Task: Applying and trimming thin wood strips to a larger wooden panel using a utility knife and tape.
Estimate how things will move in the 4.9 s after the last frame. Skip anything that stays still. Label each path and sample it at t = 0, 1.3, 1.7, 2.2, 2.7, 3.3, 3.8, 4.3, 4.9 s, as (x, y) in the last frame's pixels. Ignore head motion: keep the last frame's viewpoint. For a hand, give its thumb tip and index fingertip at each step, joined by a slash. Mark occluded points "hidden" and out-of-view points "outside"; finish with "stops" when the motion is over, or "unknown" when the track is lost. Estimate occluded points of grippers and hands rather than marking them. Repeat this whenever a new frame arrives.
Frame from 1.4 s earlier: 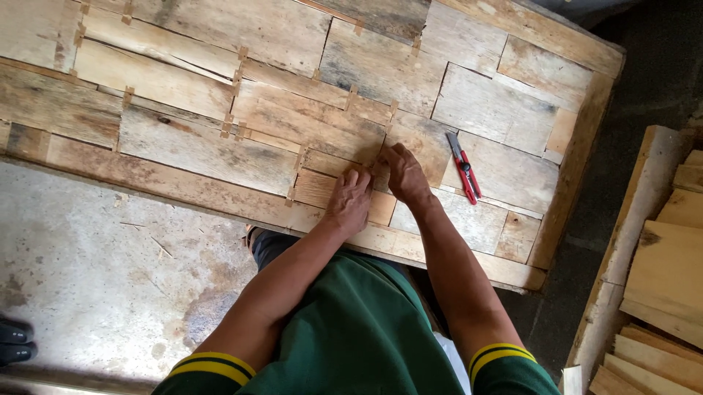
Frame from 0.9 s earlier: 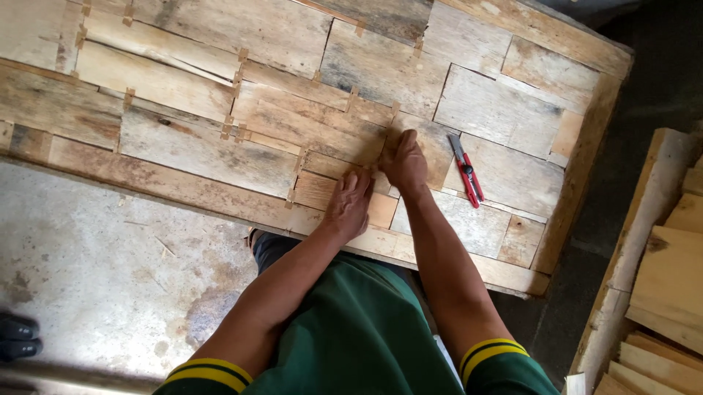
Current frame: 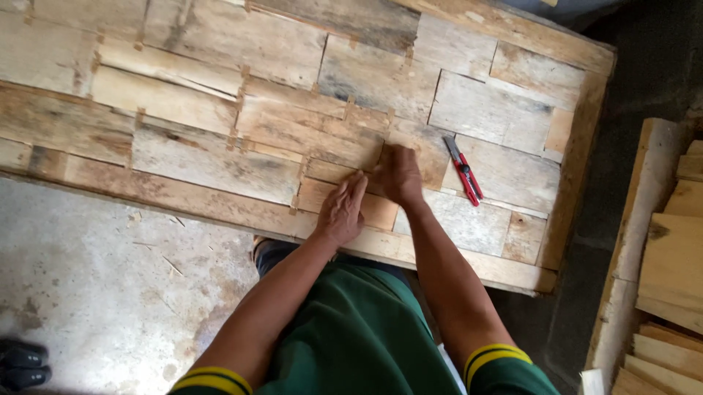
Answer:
red utility knife: (464, 170) (464, 170) (471, 176) (407, 163) (402, 156) (397, 155) (403, 156) stops
left hand: (358, 212)/(362, 176) (288, 208)/(292, 180) (290, 219)/(283, 173) (335, 220)/(338, 180) (334, 223)/(337, 177) (332, 223)/(336, 177) stops
right hand: (375, 171)/(389, 147) (461, 194)/(473, 181) (459, 190)/(478, 194) (392, 164)/(396, 163) (384, 165)/(391, 161) (379, 164)/(389, 159) (384, 160)/(391, 156) (390, 159)/(397, 157) (387, 162)/(396, 160)

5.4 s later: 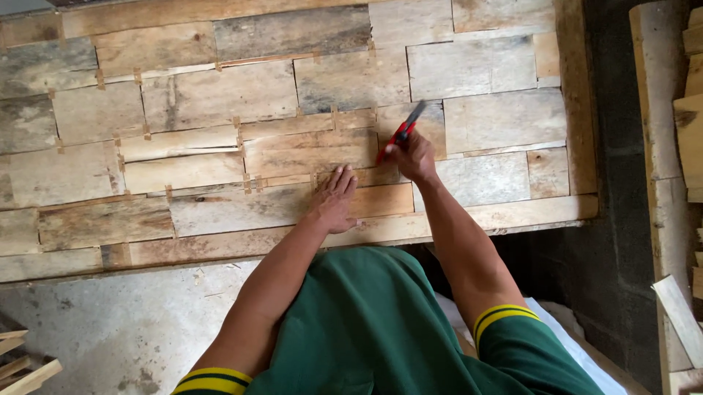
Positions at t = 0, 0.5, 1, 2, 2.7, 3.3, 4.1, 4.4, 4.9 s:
red utility knife: (402, 133) (397, 138) (396, 141) (413, 120) (401, 95) (397, 93) (394, 95) (398, 93) (399, 69)
right hand: (388, 146)/(394, 141) (383, 152)/(389, 145) (385, 156)/(391, 149) (398, 130)/(405, 125) (387, 111)/(394, 107) (387, 109)/(392, 107) (383, 113)/(390, 108) (386, 110)/(394, 104) (387, 84)/(396, 80)

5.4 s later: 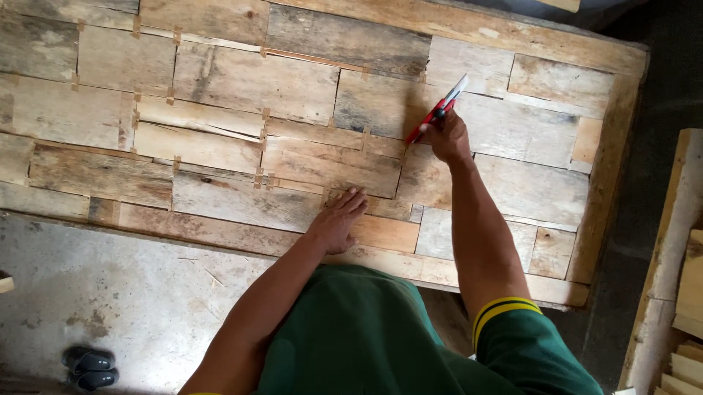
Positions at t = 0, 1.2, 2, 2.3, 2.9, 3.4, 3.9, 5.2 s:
red utility knife: (438, 110) (437, 111) (399, 109) (398, 107) (405, 103) (404, 98) (369, 144) (339, 174)
left hand: (354, 241)/(366, 201) (355, 237)/(369, 202) (360, 242)/(368, 204) (369, 233)/(366, 201) (355, 234)/(350, 201) (306, 224)/(293, 184) (302, 221)/(295, 185) (303, 217)/(305, 183)
right hand: (423, 126)/(431, 119) (422, 126)/(431, 121) (382, 121)/(390, 118) (381, 119)/(390, 116) (389, 115)/(398, 111) (386, 108)/(394, 105) (367, 151)/(359, 155) (326, 189)/(333, 185)

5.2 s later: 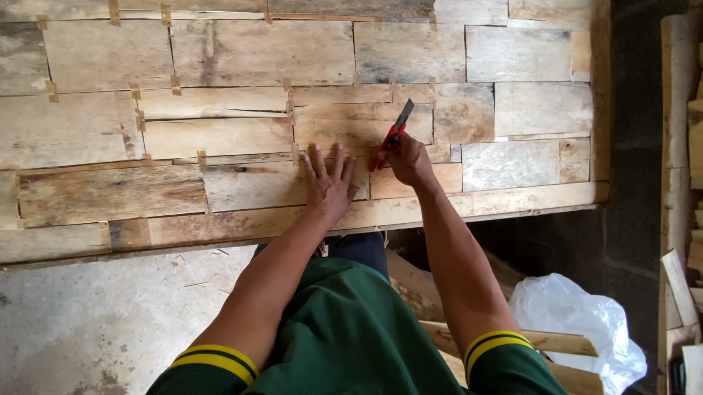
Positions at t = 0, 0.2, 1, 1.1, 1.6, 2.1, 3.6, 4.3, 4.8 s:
red utility knife: (393, 135) (397, 136) (401, 165) (398, 171) (397, 171) (416, 94) (387, 57) (394, 46) (432, 6)
left hand: (358, 189)/(353, 154) (358, 189)/(353, 153) (358, 188)/(356, 152) (359, 187)/(365, 155) (354, 185)/(372, 161) (347, 158)/(341, 115) (350, 154)/(338, 113) stops
right hand: (382, 153)/(388, 147) (384, 152)/(390, 149) (386, 178)/(391, 177) (384, 185)/(389, 182) (385, 185)/(387, 180) (395, 101)/(400, 102) (377, 75)/(382, 70) (383, 61)/(385, 58) (411, 9)/(419, 11)

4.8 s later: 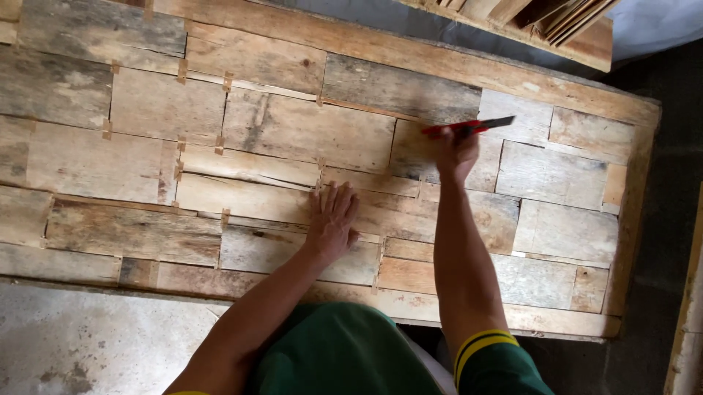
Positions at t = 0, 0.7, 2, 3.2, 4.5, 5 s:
red utility knife: (467, 126) (421, 127) (348, 193) (289, 210) (289, 216) (298, 221)
yellow cup: hidden hidden outside outside (12, 100) (113, 75)
left hand: (359, 235)/(356, 195) (359, 236)/(355, 195) (317, 289)/(288, 258) (61, 222)/(53, 217) (131, 101)/(85, 78) (181, 87)/(140, 61)
right hand: (446, 124)/(453, 127) (403, 133)/(404, 135) (336, 208)/(339, 205) (295, 218)/(297, 210) (296, 229)/(297, 221) (305, 235)/(306, 226)

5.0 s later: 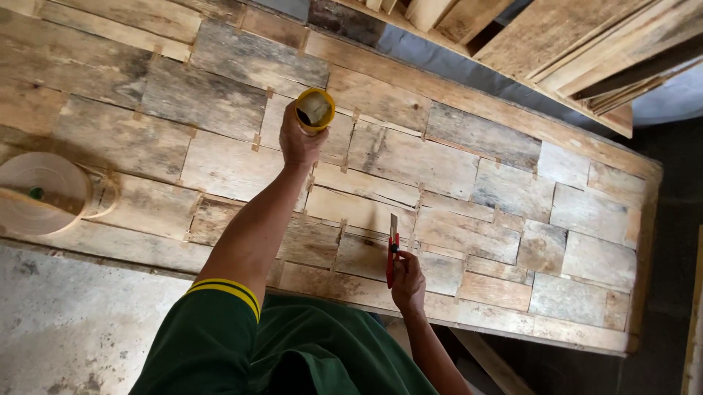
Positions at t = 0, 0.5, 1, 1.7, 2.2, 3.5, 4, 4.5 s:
red utility knife: (392, 249) (395, 248) (384, 246) (384, 244) (379, 244) (325, 227) (321, 221) (327, 215)
roll of brown paper tape: (38, 193) (38, 193) (15, 221) (171, 183) (253, 175) (251, 177) (244, 172) (247, 159)
left hand: (327, 125)/(304, 101) (223, 160)/(199, 146) (124, 193)/(44, 194) (234, 193)/(209, 166) (283, 193)/(280, 164) (296, 209)/(285, 188) (299, 208)/(284, 165) (308, 202)/(313, 162)
right hand: (400, 262)/(398, 254) (400, 261)/(400, 254) (391, 258)/(392, 251) (389, 256)/(391, 247) (388, 257)/(387, 251) (328, 237)/(327, 231) (325, 227)/(322, 220) (331, 220)/(326, 214)

